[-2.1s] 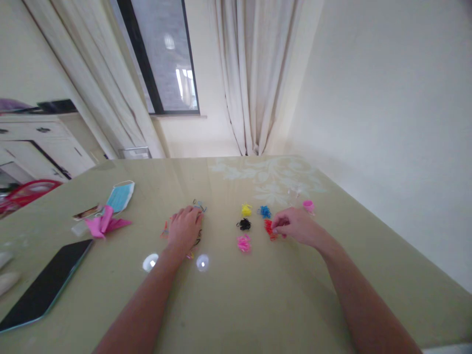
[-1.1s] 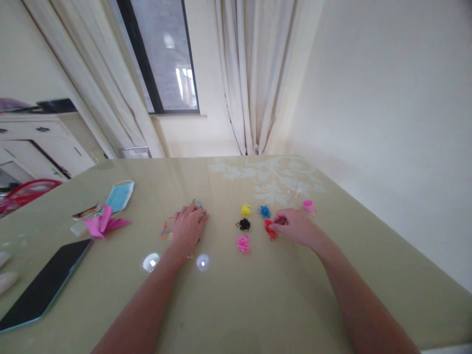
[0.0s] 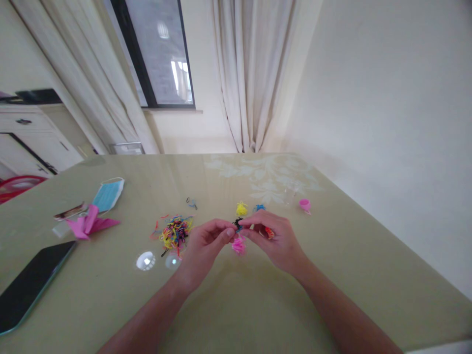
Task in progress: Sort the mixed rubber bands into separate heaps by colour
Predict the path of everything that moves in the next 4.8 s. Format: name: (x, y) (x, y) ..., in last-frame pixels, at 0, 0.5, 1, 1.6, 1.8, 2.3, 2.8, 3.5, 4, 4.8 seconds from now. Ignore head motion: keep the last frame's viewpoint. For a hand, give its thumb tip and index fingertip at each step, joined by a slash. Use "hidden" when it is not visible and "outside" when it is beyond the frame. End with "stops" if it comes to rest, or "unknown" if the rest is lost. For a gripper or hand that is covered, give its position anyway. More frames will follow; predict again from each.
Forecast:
blue rubber band: (238, 230) (237, 231) (251, 208) (261, 207) hidden hidden hidden hidden hidden hidden
pink rubber band: hidden hidden hidden hidden hidden hidden (232, 224) (237, 228) (237, 240) hidden
left hand: (235, 229)/(236, 231) (236, 227)/(236, 231) (219, 218)/(221, 218) (194, 217)/(194, 220) (194, 216)/(195, 218) (197, 210)/(199, 212) (228, 224)/(225, 218) (234, 229)/(233, 226) (203, 215)/(207, 208) (199, 211)/(203, 212)
right hand: (242, 230)/(238, 228) (242, 229)/(239, 236) (256, 208)/(254, 212) (266, 205)/(262, 206) (267, 206)/(263, 208) (266, 203)/(261, 203) (246, 218)/(242, 212) (244, 227)/(237, 229) (239, 240)/(238, 242) (240, 238)/(239, 241)

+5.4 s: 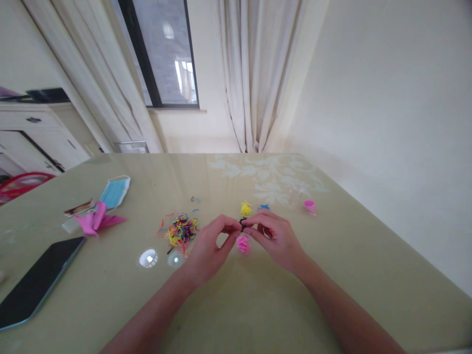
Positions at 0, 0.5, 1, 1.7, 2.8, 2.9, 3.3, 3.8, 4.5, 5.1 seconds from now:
blue rubber band: hidden hidden hidden hidden (237, 224) (239, 225) (241, 226) (242, 226) (265, 207) hidden
left hand: (238, 231)/(240, 231) (238, 229)/(241, 228) (234, 225)/(237, 230) (198, 215)/(200, 218) (237, 224)/(238, 220) (238, 225)/(239, 220) (240, 227)/(241, 226) (234, 224)/(238, 230) (193, 219)/(195, 224) (199, 212)/(203, 212)
right hand: (245, 227)/(241, 227) (246, 226)/(245, 232) (251, 225)/(252, 235) (249, 223)/(246, 222) (240, 230)/(239, 225) (240, 231)/(239, 226) (246, 227)/(242, 231) (250, 225)/(248, 235) (271, 206)/(269, 208) (271, 205)/(266, 208)

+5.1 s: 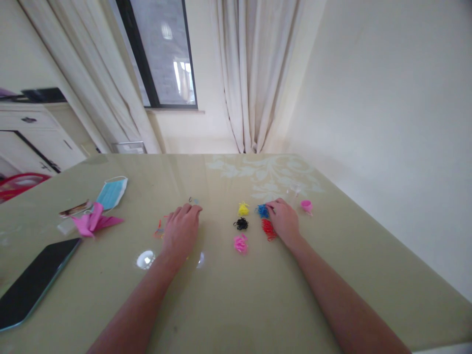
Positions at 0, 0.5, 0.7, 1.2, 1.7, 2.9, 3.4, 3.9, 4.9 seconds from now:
yellow rubber band: hidden (221, 214) (233, 220) (233, 223) (242, 224) hidden hidden hidden hidden
left hand: (196, 213)/(201, 212) (219, 212)/(219, 209) (230, 221)/(230, 218) (231, 221)/(233, 218) (223, 218)/(223, 215) (230, 222)/(229, 217) (235, 226)/(232, 217) (224, 213)/(226, 212) (201, 212)/(202, 215)
right hand: (268, 206)/(264, 208) (255, 211)/(251, 209) (237, 229)/(236, 220) (240, 227)/(237, 229) (247, 225)/(244, 224) (241, 218)/(235, 212) (238, 226)/(233, 226) (241, 221)/(241, 226) (256, 204)/(251, 206)

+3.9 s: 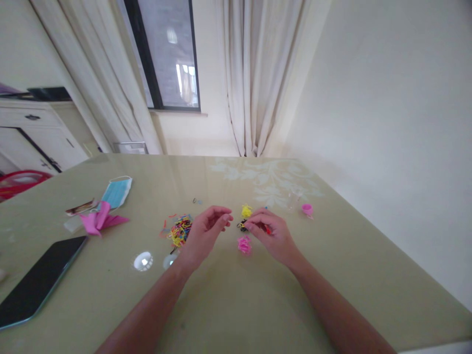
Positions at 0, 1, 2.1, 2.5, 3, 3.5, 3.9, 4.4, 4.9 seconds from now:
left hand: (229, 215)/(230, 213) (204, 213)/(205, 216) (235, 224)/(235, 225) (236, 225)/(235, 226) (236, 227)/(236, 227) (237, 227)/(236, 224) (238, 227)/(237, 228) (237, 225)/(235, 228) (235, 225)/(233, 230)
right hand: (245, 223)/(244, 228) (258, 207)/(253, 209) (240, 231)/(233, 228) (244, 225)/(238, 228) (242, 227)/(239, 229) (242, 227)/(238, 226) (243, 227)/(238, 226) (243, 228)/(240, 229) (245, 227)/(241, 231)

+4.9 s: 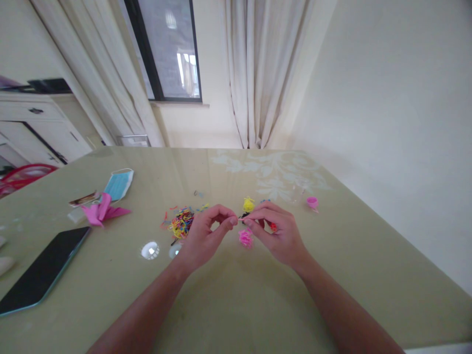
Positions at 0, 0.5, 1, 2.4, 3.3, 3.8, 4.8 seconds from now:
pink rubber band: (240, 219) (245, 231) (244, 232) hidden hidden hidden hidden
yellow rubber band: (206, 206) hidden hidden (240, 220) (253, 202) hidden hidden
blue rubber band: hidden hidden hidden hidden hidden (220, 213) (262, 208)
left hand: (236, 217)/(235, 222) (217, 205)/(217, 205) (206, 211)/(208, 212) (241, 225)/(237, 220) (204, 214)/(206, 216) (221, 208)/(220, 209) (220, 213)/(221, 212)
right hand: (247, 220)/(243, 223) (244, 228)/(244, 233) (248, 230)/(244, 235) (243, 220)/(241, 223) (258, 203)/(257, 204) (254, 201)/(249, 201) (265, 208)/(261, 208)

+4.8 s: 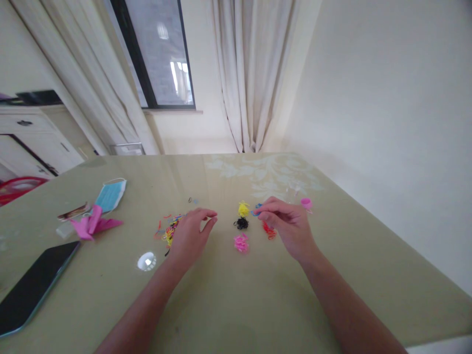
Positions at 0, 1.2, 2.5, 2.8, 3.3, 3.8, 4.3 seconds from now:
yellow rubber band: hidden (225, 217) (244, 217) (247, 208) hidden hidden hidden
left hand: (215, 219)/(216, 218) (224, 216)/(221, 215) (211, 223)/(213, 218) (201, 223)/(201, 226) (203, 221)/(205, 222) (204, 216)/(206, 218) (209, 216)/(210, 219)
right hand: (258, 213)/(254, 213) (256, 204)/(252, 202) (249, 210)/(248, 218) (252, 205)/(250, 209) (251, 204)/(247, 207) (252, 215)/(248, 218) (252, 216)/(250, 220)

